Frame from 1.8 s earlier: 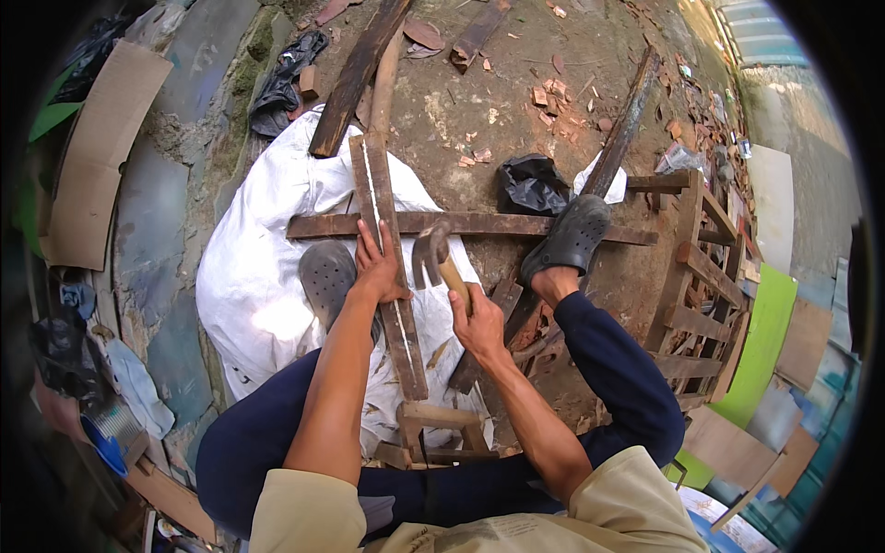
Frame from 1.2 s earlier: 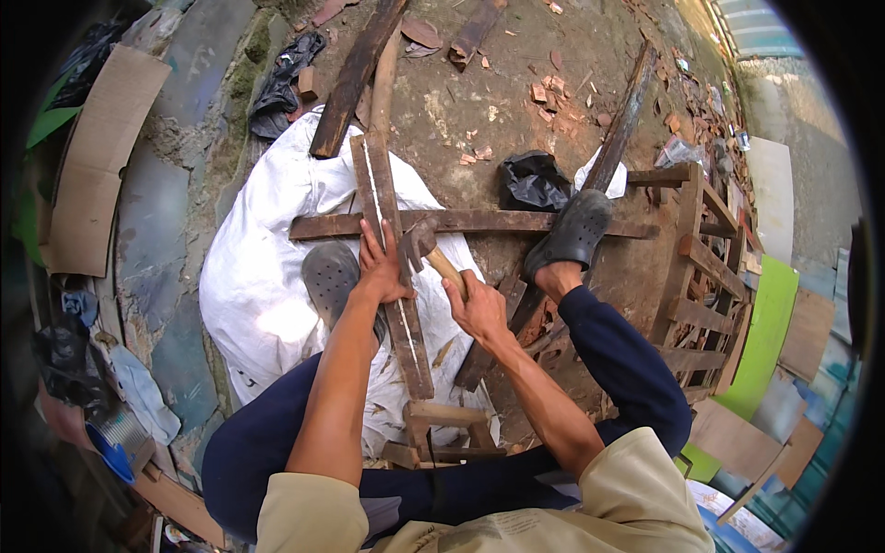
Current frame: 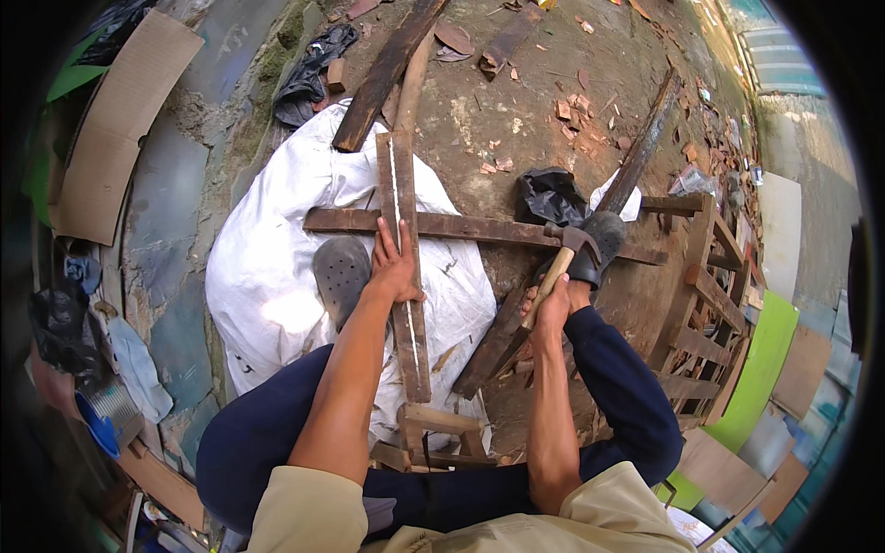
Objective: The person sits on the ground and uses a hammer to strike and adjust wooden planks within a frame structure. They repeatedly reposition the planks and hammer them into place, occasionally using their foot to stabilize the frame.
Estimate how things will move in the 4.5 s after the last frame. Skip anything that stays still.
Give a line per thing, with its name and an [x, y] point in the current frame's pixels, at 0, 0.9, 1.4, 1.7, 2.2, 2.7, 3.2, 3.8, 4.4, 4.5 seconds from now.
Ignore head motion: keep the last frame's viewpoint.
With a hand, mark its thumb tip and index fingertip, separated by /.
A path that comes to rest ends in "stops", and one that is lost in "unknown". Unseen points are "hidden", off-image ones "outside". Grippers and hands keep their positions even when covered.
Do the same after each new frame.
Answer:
claw hammer with wooden handle: [557, 270] [518, 277] [495, 280] [482, 268] [423, 266] [458, 265] [412, 273] [484, 261] [453, 269] [431, 274]
right hand: [568, 274]/[540, 280] [525, 270]/[502, 284] [499, 281]/[483, 303] [482, 269]/[467, 291] [433, 299]/[432, 262] [459, 289]/[465, 260] [422, 302]/[426, 269] [489, 286]/[503, 260] [465, 284]/[456, 272] [460, 279]/[455, 259]

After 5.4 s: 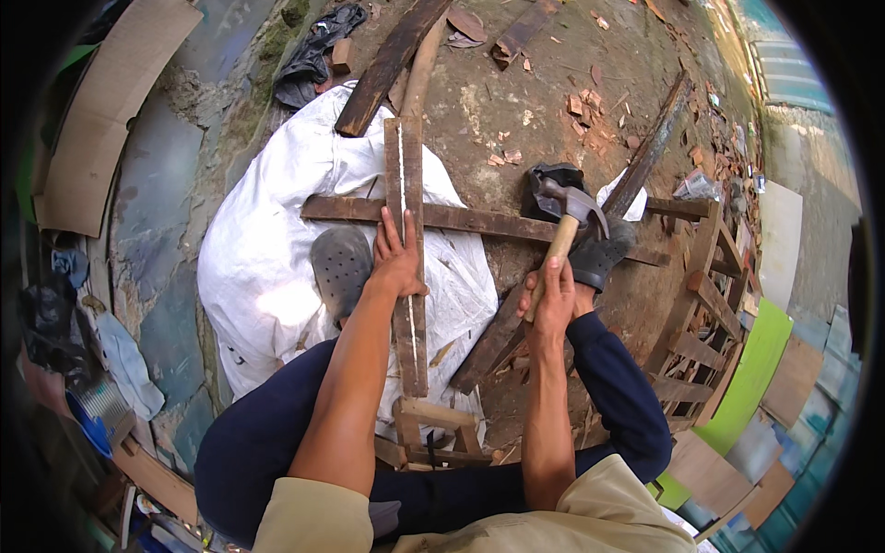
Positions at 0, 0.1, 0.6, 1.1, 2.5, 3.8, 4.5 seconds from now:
claw hammer with wooden handle: [560, 243] [584, 265] [558, 272] [492, 267] [480, 219] [530, 279] [445, 266]
left hand: [425, 293]/[401, 210] [426, 294]/[402, 211] [425, 293]/[398, 210] [424, 292]/[397, 210] [427, 291]/[408, 208] [406, 253]/[378, 199] unknown
right hand: [551, 257]/[539, 261] [566, 265]/[560, 264] [534, 275]/[530, 278] [492, 279]/[495, 281] [488, 239]/[488, 210] [542, 311]/[541, 270] [472, 297]/[442, 258]

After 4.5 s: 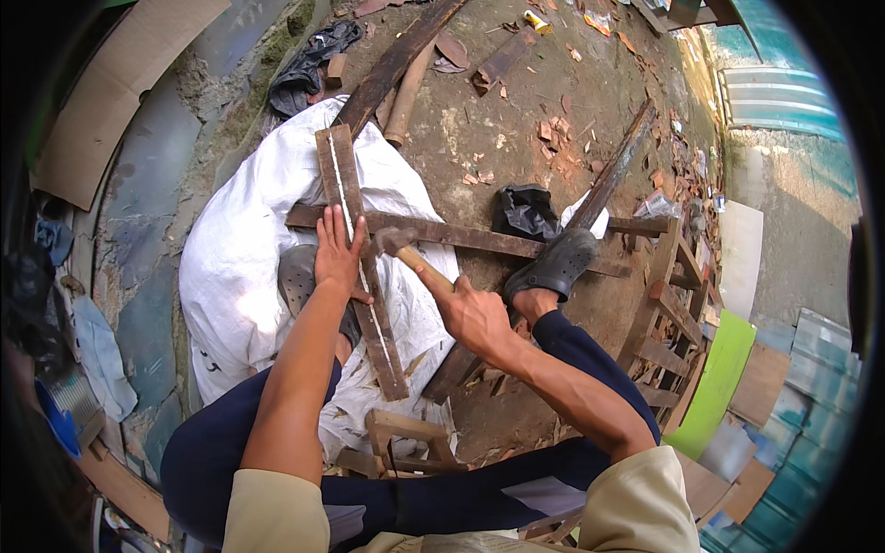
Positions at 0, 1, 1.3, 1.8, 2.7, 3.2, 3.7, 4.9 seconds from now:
claw hammer with wooden handle: [425, 272] [453, 268] [454, 272] [561, 268] [495, 276] [488, 278] [520, 281] [442, 248]
right hand: [449, 303]/[422, 265] [465, 299]/[446, 265] [477, 299]/[453, 263] [560, 276]/[557, 265] [482, 286]/[491, 270] [480, 298]/[487, 277] [507, 293]/[512, 279] [472, 265]/[449, 245]

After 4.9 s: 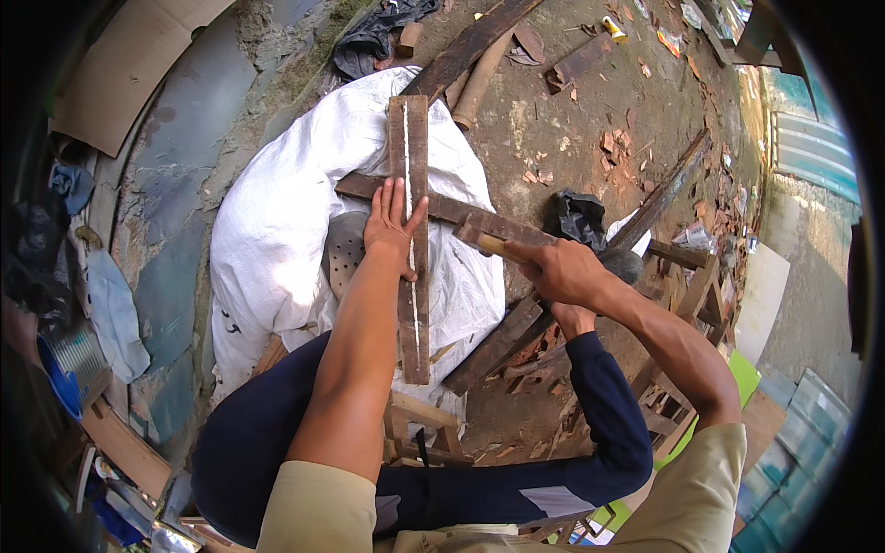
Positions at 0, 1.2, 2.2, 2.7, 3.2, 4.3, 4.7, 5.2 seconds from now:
claw hammer with wooden handle: [499, 247] [489, 191] [501, 224] [509, 239] [529, 365] [509, 380] [501, 372] [498, 366]
wooden plank with white stripe: [411, 238] hidden [416, 241] [404, 241] [407, 238] [400, 232] [401, 239] [427, 247]
right hand: [527, 270]/[507, 246] [525, 235]/[508, 194] [528, 261]/[516, 225] [521, 264]/[514, 232] [531, 389]/[538, 364] [506, 390]/[512, 382] [498, 379]/[498, 381] [495, 364]/[494, 375]

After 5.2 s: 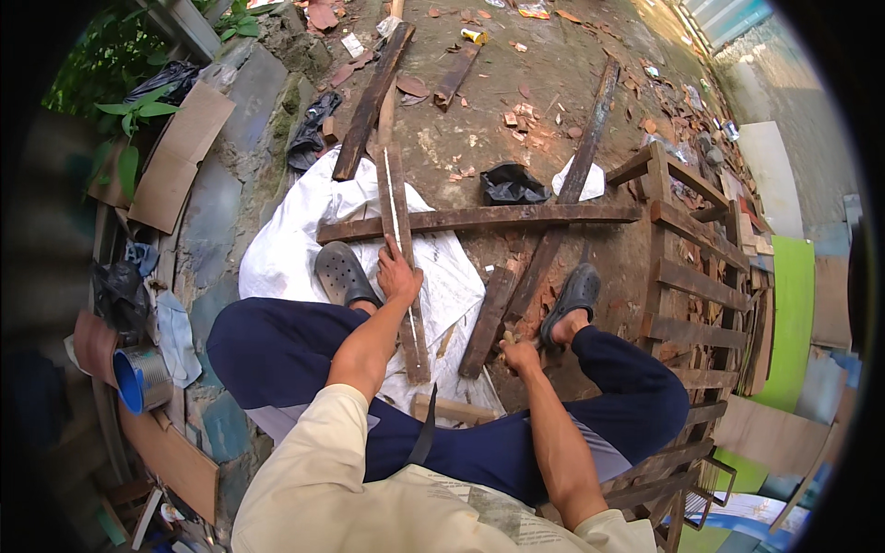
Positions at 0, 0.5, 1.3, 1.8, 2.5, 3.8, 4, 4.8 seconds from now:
claw hammer with wooden handle: [507, 344] [505, 341] [507, 345] [505, 342] [513, 270] [464, 229] [468, 229] [454, 230]
wooden plank with white stripe: [401, 264] [425, 264] [418, 257] [418, 257] [426, 260] [430, 255] [434, 254] [426, 262]
short dark wooden plank: [487, 322] [487, 322] [483, 322] [469, 303] [466, 296] stops
left hand: [419, 272]/[384, 235] [440, 270]/[410, 228] [494, 331]/[468, 302] [482, 304]/[451, 277] [460, 295]/[415, 248] [449, 313]/[425, 262] [450, 310]/[429, 260] [440, 310]/[419, 259]
right hand: [500, 342]/[509, 356] [498, 342]/[507, 359] [502, 348]/[508, 358] [502, 353]/[510, 350] [522, 291]/[533, 279] [464, 232]/[491, 231] [465, 230]/[495, 228] [456, 227]/[485, 243]

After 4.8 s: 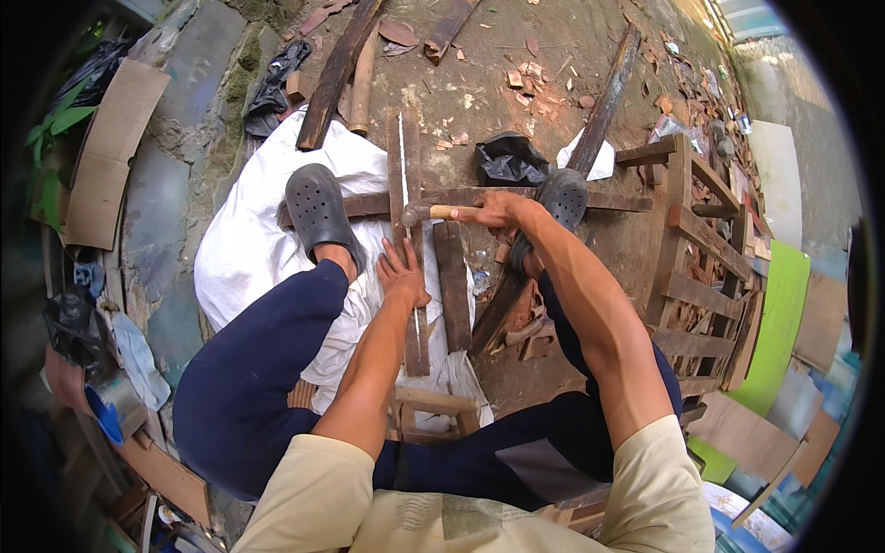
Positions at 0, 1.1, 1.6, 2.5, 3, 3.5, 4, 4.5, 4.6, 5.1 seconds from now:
claw hammer with wooden handle: [444, 213] [441, 217] [475, 212] [463, 210] [454, 206] [452, 206] [452, 208] [452, 207] [443, 206] [453, 209]
short dark wooden plank: [454, 286] [454, 286] [454, 286] [524, 264] [550, 249] [520, 245] [571, 252] [525, 239] [539, 237] [505, 273]
left hand: [424, 298]/[401, 238] [436, 283]/[408, 249] [468, 225]/[457, 210] [454, 218]/[448, 211] [445, 216]/[444, 206] [443, 218]/[443, 209] [447, 216]/[443, 208] stops
right hand: [447, 213]/[480, 227] [455, 209]/[493, 217] [523, 201]/[499, 205] [497, 295]/[527, 280] [523, 255]/[542, 249] [508, 285]/[532, 262] [546, 263]/[564, 258] [505, 278]/[532, 254] [517, 269]/[540, 251] [485, 304]/[507, 292]

